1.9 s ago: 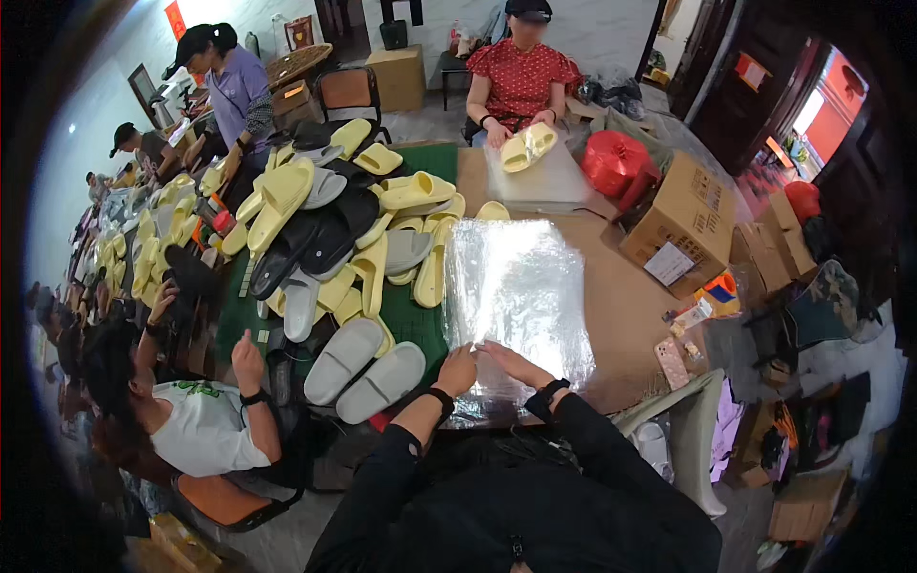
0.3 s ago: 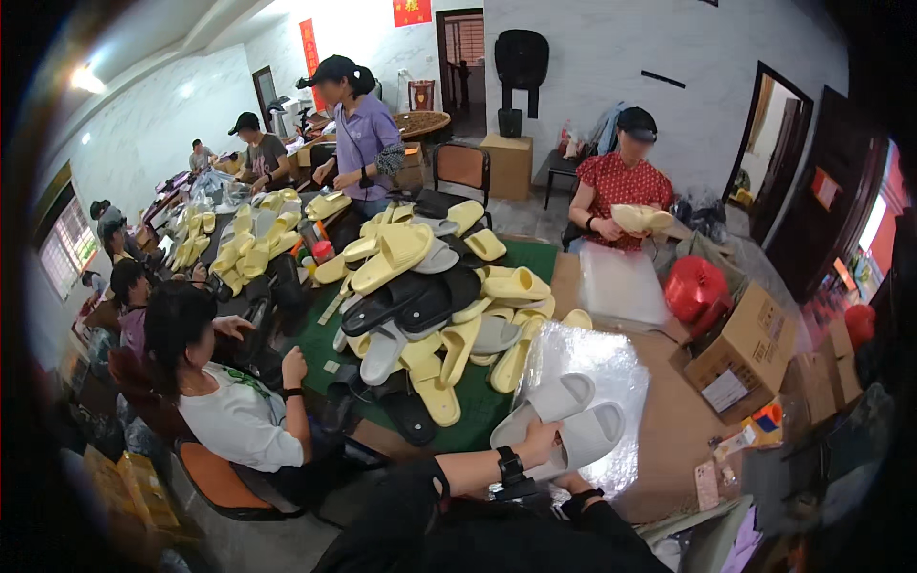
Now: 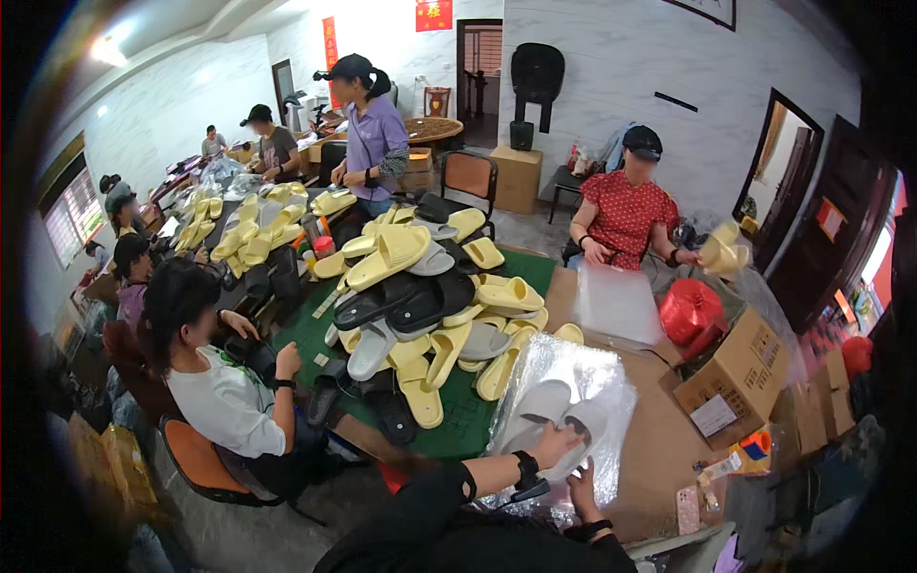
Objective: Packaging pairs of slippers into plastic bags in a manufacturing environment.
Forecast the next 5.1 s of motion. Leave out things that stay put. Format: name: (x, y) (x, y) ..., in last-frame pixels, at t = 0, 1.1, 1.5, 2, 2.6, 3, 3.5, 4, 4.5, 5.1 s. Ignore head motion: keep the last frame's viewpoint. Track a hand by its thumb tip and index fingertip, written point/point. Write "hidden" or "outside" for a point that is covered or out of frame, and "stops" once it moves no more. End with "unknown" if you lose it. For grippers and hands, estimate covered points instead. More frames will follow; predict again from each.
pair of gray slippers: (553, 430) (558, 437) (559, 455) (601, 443) (632, 449) (551, 521) (566, 506) (583, 501) (591, 486) (587, 466)
left hand: (567, 434)/(563, 424) (508, 507)/(517, 496) (509, 497)/(521, 483) (529, 478)/(547, 455) (523, 461)/(551, 447) (518, 459)/(542, 456) (533, 453)/(533, 452) (535, 468)/(541, 450) (535, 443)/(547, 428) (559, 469)/(578, 461)
right hand: (567, 477)/(588, 456) (544, 438)/(556, 438) (559, 465)/(557, 454) (608, 464)/(603, 454) (637, 458)/(633, 450) (575, 530)/(566, 531) (587, 516)/(577, 515) (603, 507)/(593, 504) (585, 491)/(588, 490) (575, 476)/(581, 471)

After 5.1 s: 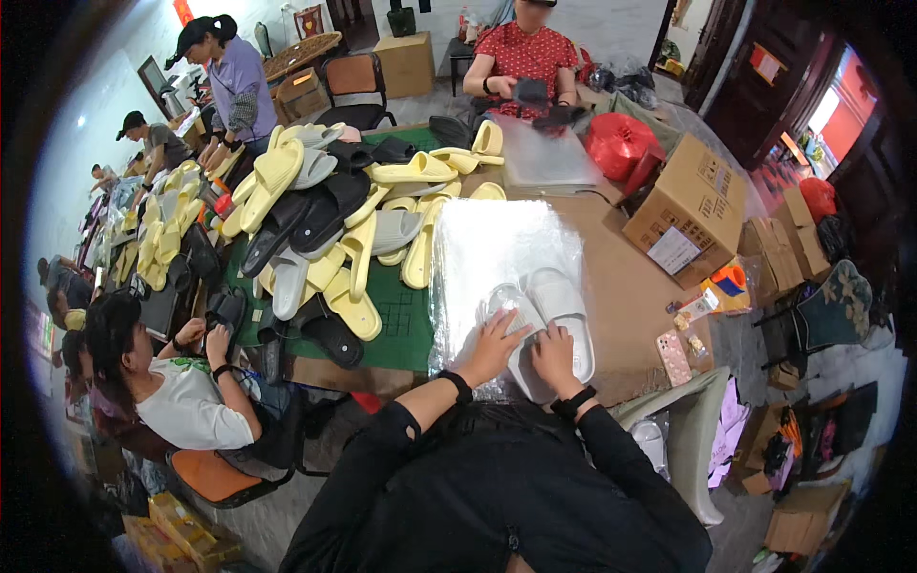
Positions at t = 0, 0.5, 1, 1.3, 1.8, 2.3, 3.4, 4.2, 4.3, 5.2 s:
pair of gray slippers: (542, 331) (527, 325) (521, 322) (520, 321) (520, 322) (520, 305) (521, 297) (523, 283) stops
left hand: (514, 343)/(531, 327) (485, 354)/(473, 316) (486, 358)/(483, 351) stops
right hand: (535, 345)/(540, 337) (517, 336)/(526, 328) (513, 354)/(517, 335) (514, 367)/(516, 354) (505, 396)/(517, 393) (504, 378)/(506, 352) (525, 381)/(536, 380) (526, 366)/(535, 345) (527, 367)/(535, 344) (506, 362)/(503, 349)

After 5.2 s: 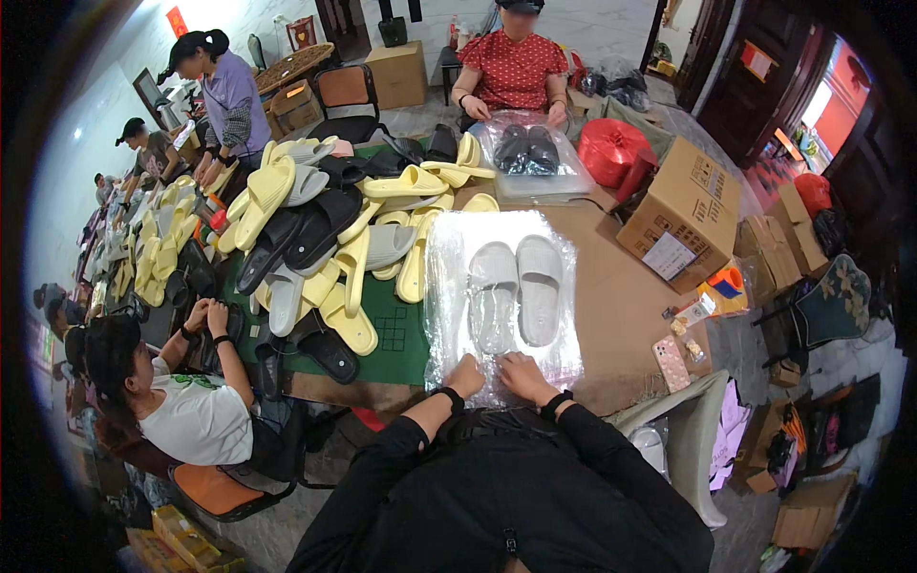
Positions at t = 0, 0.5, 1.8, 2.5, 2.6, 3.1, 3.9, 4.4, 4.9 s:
pair of gray slippers: (516, 294) (516, 294) (516, 294) (515, 286) (515, 288) (517, 289) (543, 261) (610, 275) (603, 287)
clear plastic bag: (509, 307) (508, 307) (508, 306) (510, 305) (510, 304) (511, 300) (544, 275) (612, 288) (604, 299)
left hand: (480, 374)/(474, 366) (478, 375)/(472, 365) (480, 374)/(472, 364) (481, 373)/(474, 363) (481, 374)/(472, 364) (499, 348)/(500, 349) (484, 381)/(490, 357) stops
right hand: (502, 373)/(499, 361) (503, 373)/(499, 354) (501, 382)/(498, 370) (495, 354)/(493, 322) (493, 368)/(493, 332) (504, 364)/(500, 341) (569, 300)/(566, 302) (632, 289)/(632, 283) (564, 331)/(568, 313)

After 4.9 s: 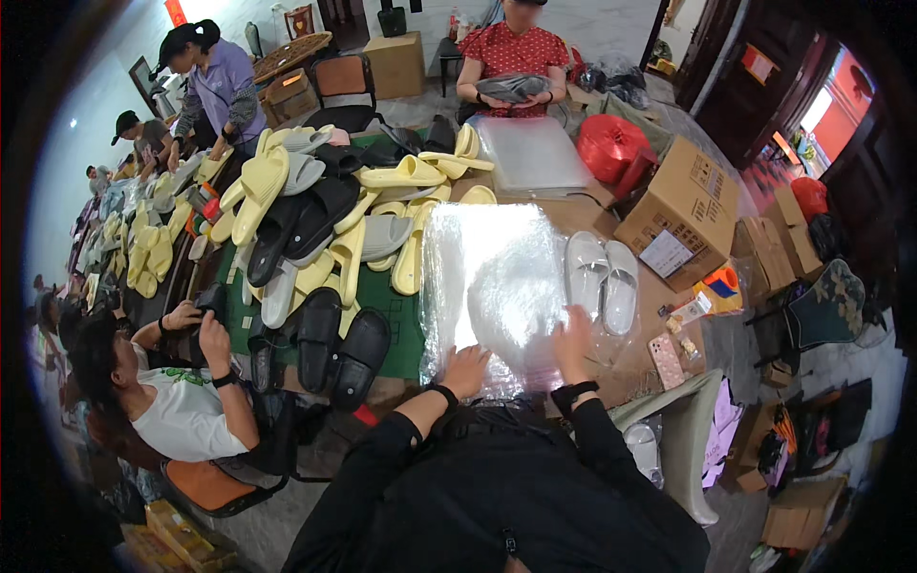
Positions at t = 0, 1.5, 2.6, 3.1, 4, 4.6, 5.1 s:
pair of black slippers: (341, 348) (342, 340) (492, 297) (483, 305) stops
left hand: (480, 376)/(489, 349) (335, 338)/(326, 342) (487, 273)/(491, 272) (418, 290)/(425, 291) (473, 376)/(482, 363) (470, 383)/(470, 378) (469, 382)/(470, 376)
right hand: (562, 326)/(567, 308) (511, 363)/(505, 345) (511, 361)/(512, 347) (511, 363)/(512, 349) (508, 382)/(516, 362) (514, 383)/(521, 358) (513, 379)/(525, 358)

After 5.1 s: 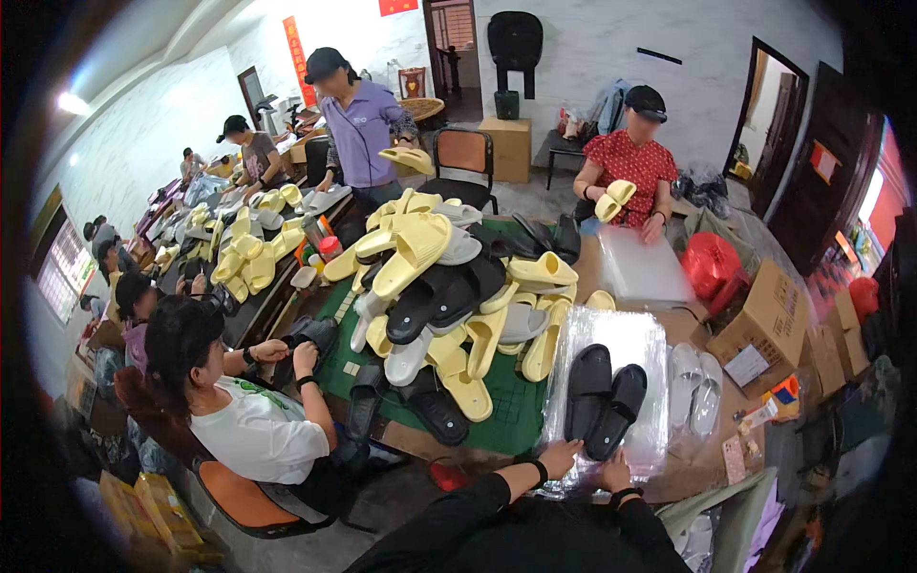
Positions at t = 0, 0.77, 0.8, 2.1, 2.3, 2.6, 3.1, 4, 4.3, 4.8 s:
pair of black slippers: (603, 401) (603, 401) (603, 401) (611, 390) (613, 394) (614, 391) (651, 383) (640, 469) stops
left hand: (564, 468)/(565, 462) (562, 466)/(565, 458) (563, 466)/(567, 458) (568, 478)/(573, 466) (578, 470)/(577, 460) (579, 468)/(588, 455) (603, 469)/(609, 456) (571, 436)/(583, 425) (576, 423)/(583, 411) (589, 413)/(593, 405)
right hand: (595, 470)/(609, 452) (587, 480)/(605, 456) (588, 479)/(606, 455) (590, 400)/(597, 394) (592, 399)/(600, 393) (598, 389)/(607, 389) (657, 395)/(656, 384) (648, 472)/(637, 469) stops

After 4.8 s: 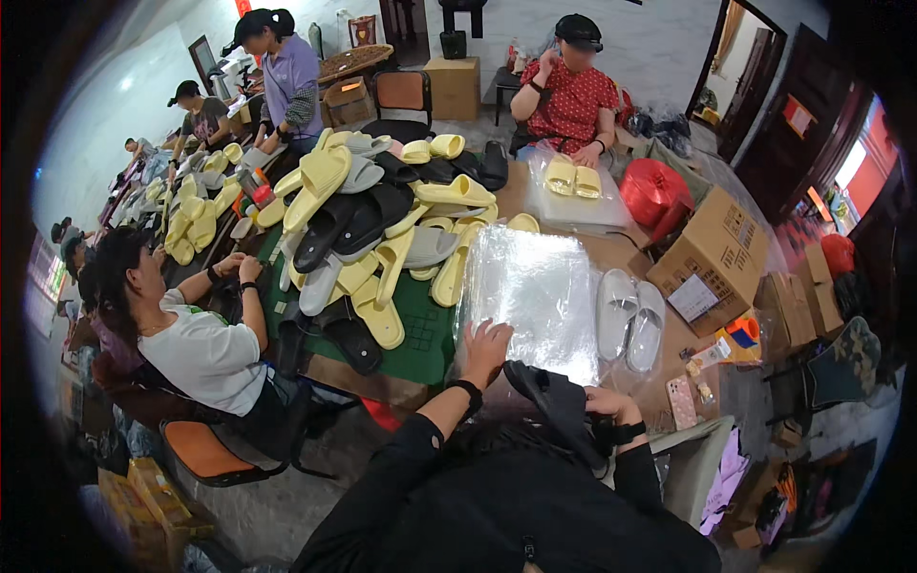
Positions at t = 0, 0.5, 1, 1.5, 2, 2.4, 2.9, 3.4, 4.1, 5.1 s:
pair of black slippers: (556, 408) (550, 405) (545, 404) (547, 405) (545, 406) (552, 391) (583, 372) (573, 366) (557, 328) (540, 339)
clear plastic bag: (527, 311) (527, 311) (527, 311) (527, 311) (527, 311) (526, 310) (524, 315) (524, 311) (549, 321) (537, 326)
left hand: (504, 339)/(508, 331) (497, 347)/(499, 334) (486, 345)/(476, 328) (482, 353)/(472, 328) (469, 344)/(467, 331) (496, 343)/(506, 328) (529, 335)/(532, 319) (542, 343)/(549, 325) (544, 387)/(565, 372) (493, 383)/(499, 349)
right hand: (572, 410)/(558, 404) (566, 404)/(553, 400) (560, 404)/(549, 402) (559, 402)/(546, 397) (557, 402)/(544, 400) (567, 399)/(556, 391) (589, 388)/(588, 385) (569, 386)/(570, 379) (541, 349)/(552, 342) (547, 400)/(551, 372)

